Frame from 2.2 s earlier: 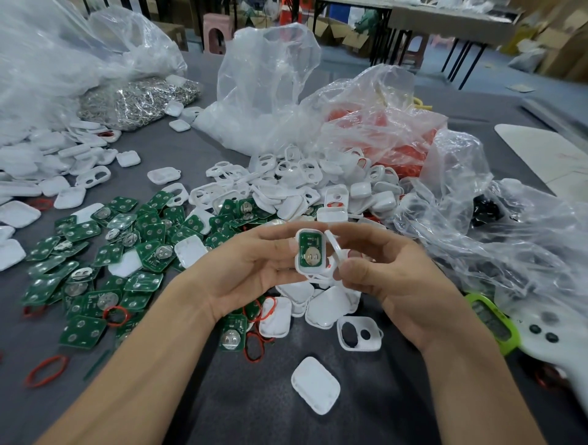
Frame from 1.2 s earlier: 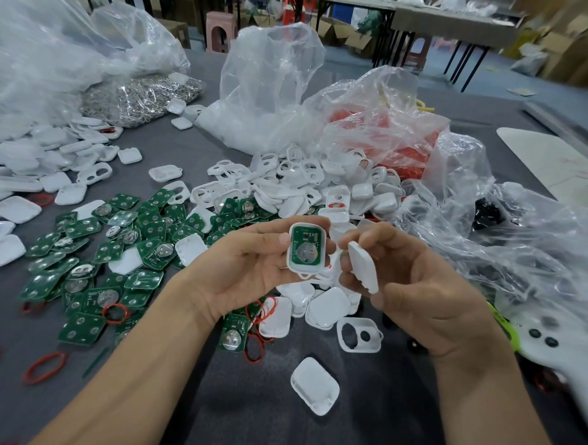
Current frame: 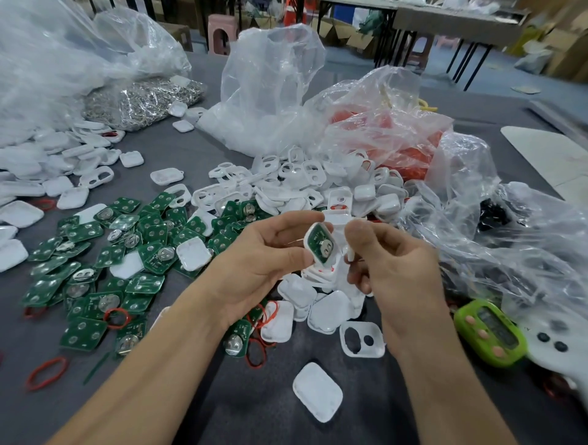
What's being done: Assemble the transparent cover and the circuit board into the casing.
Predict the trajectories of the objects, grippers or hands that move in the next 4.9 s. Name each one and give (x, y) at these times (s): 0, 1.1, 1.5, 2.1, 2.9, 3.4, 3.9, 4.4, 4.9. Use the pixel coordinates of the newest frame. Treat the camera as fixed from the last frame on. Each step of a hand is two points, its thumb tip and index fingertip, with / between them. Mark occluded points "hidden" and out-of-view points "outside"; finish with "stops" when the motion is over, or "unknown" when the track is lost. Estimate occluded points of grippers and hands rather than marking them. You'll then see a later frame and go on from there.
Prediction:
white casing with green circuit board: (320, 244) (318, 252) (326, 265) (333, 263) (336, 259) (328, 259) (331, 250) stops
white back cover: (350, 250) (325, 252) (329, 265) (335, 262) (337, 258) (328, 258) (331, 249) stops
left hand: (315, 260)/(326, 219) (322, 269)/(330, 229) (318, 278)/(334, 239) (319, 257)/(329, 245) (331, 251)/(331, 228) (325, 246)/(325, 229) (335, 245)/(323, 225) (335, 253)/(315, 276) (338, 248)/(318, 273)
right hand: (352, 218)/(344, 230) (325, 232)/(333, 251) (330, 250)/(334, 245) (336, 242)/(321, 242) (342, 246)/(330, 243) (338, 242)/(325, 237) (335, 245)/(327, 233) (334, 251)/(328, 239) (341, 252)/(330, 241)

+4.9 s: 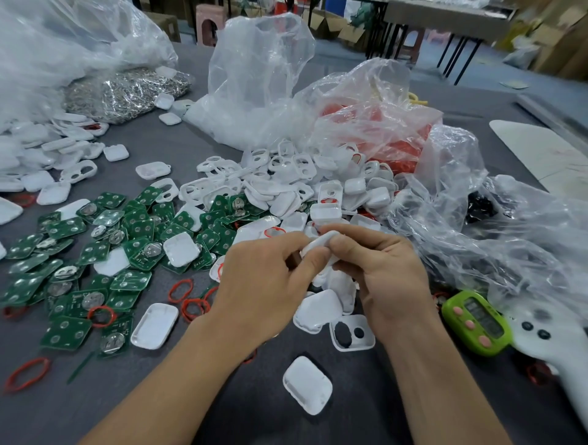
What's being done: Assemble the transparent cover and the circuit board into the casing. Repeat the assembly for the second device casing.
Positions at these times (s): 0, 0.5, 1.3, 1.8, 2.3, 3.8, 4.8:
white casing with green circuit board: (320, 244) (307, 238) (322, 254) (317, 248) (324, 239) (358, 259) hidden
white back cover: (320, 241) (306, 235) hidden hidden hidden hidden hidden
white back cover: (317, 310) (317, 310) (317, 310) (317, 310) (317, 310) (317, 310) (303, 314)
left hand: (328, 242)/(308, 267) (313, 238)/(300, 249) (318, 236)/(326, 224) (320, 238)/(330, 227) (319, 245)/(328, 220) (310, 236)/(313, 226) (220, 232)/(237, 222)
right hand: (331, 246)/(320, 235) (322, 229)/(310, 238) (320, 238)/(305, 239) (317, 261)/(303, 239) (325, 245)/(315, 232) (356, 254)/(357, 235) (330, 290)/(316, 276)

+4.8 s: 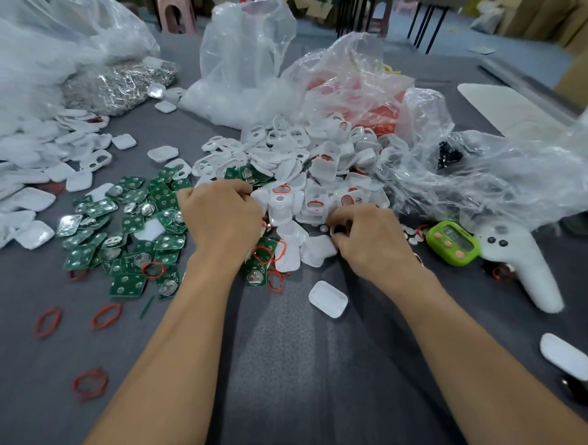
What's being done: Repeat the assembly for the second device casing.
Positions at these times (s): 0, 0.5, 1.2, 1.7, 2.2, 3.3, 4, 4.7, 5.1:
white front shell with two holes: hidden hidden hidden hidden (312, 178) (323, 182) (335, 187) (333, 186) (328, 196)
left hand: (240, 194)/(251, 186) (287, 199)/(278, 161) (279, 183)/(287, 156) (274, 182)/(287, 160) (302, 166)/(317, 166) (319, 192)/(319, 168) (332, 203)/(336, 175) (333, 192)/(338, 172) (323, 198)/(333, 178)
right hand: (337, 232)/(323, 223) (293, 193)/(294, 164) (327, 185)/(321, 178) (333, 208)/(327, 207) (319, 193)/(319, 183) (343, 180)/(339, 180) (346, 176)/(341, 186) (341, 182)/(336, 187) (327, 192)/(333, 192)

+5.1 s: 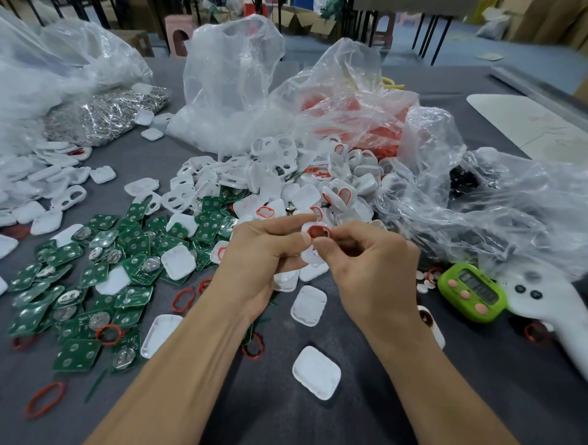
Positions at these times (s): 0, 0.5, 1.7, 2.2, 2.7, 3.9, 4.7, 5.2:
white front shell with two holes: (315, 240) (321, 247) (318, 255) (321, 237) (302, 228) (300, 234) (331, 249) (330, 250)
left hand: (310, 241)/(320, 220) (314, 240)/(327, 228) (317, 252)/(332, 232) (327, 243)/(334, 206) (308, 233)/(315, 221) (307, 226)/(319, 226) (332, 256)/(358, 242) (340, 257)/(363, 246)
right hand: (314, 236)/(321, 236) (317, 241)/(335, 242) (322, 248)/(317, 232) (314, 229)/(305, 225) (354, 226)/(361, 235) (329, 282)/(324, 280) (350, 233)/(345, 236) (342, 232)/(340, 234)

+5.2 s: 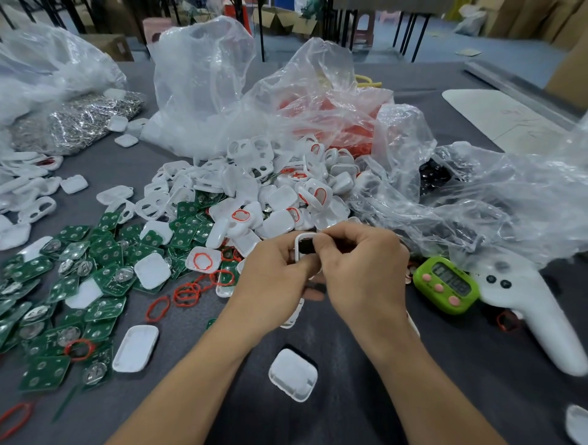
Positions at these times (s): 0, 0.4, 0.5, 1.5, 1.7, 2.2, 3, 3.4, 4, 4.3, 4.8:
white front shell with two holes: (306, 251) (305, 252) (306, 259) (303, 236) (294, 234) (314, 248) (99, 177) (64, 188) (73, 190) (87, 190) (187, 199)
black oval insert: (307, 246) (303, 242) (305, 249) hidden hidden (312, 237) (92, 174) (57, 185) (67, 187) (80, 186) (182, 192)
left hand: (316, 257)/(338, 245) (304, 256)/(336, 250) (304, 264)/(333, 265) (302, 226)/(324, 220) (292, 225)/(312, 223) (304, 239)/(324, 227) (89, 170)/(103, 164) (47, 183)/(66, 167) (60, 184)/(81, 171) (71, 184)/(93, 171) (168, 190)/(195, 181)
right hand: (317, 233)/(314, 235) (309, 237)/(323, 232) (310, 245)/(314, 234) (304, 231)/(304, 221) (298, 229)/(297, 227) (307, 240)/(305, 225) (223, 246)/(208, 243) (199, 233)/(175, 221) (254, 231)/(232, 230) (216, 295)/(210, 287) (349, 260)/(333, 249)

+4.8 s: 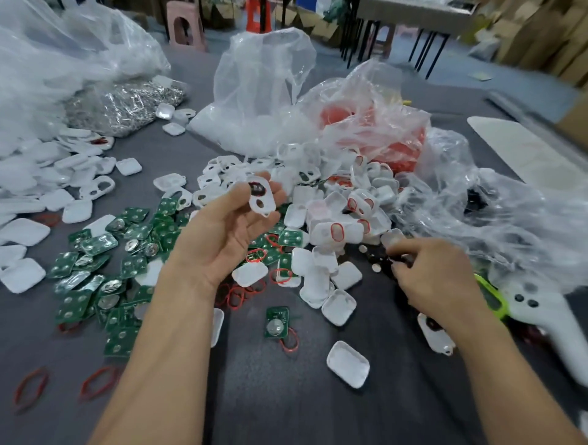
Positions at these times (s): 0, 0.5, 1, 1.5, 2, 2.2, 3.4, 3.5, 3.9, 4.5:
white front shell with two holes: (261, 195) (284, 211) (322, 228) (321, 227) (328, 235) (330, 236) (332, 235) (334, 230) (333, 227) (338, 240)
black oval insert: (257, 189) (282, 203) (322, 218) (319, 219) (327, 228) (329, 230) (330, 232) (328, 226) (324, 225) (332, 236)
left hand: (248, 186)/(268, 180) (276, 201)/(296, 195) (318, 217)/(337, 207) (320, 219)/(336, 205) (326, 237)/(340, 215) (329, 239)/(342, 216) (344, 256)/(341, 213) (343, 253)/(341, 209) (337, 249)/(336, 205) (344, 262)/(346, 217)
right hand: (393, 267)/(378, 255) (367, 251)/(366, 253) (333, 229)/(339, 223) (328, 243)/(325, 231) (328, 252)/(333, 244) (329, 246)/(336, 234) (336, 247)/(335, 230) (335, 246)/(340, 226) (340, 237)/(349, 231) (334, 241)/(337, 228)

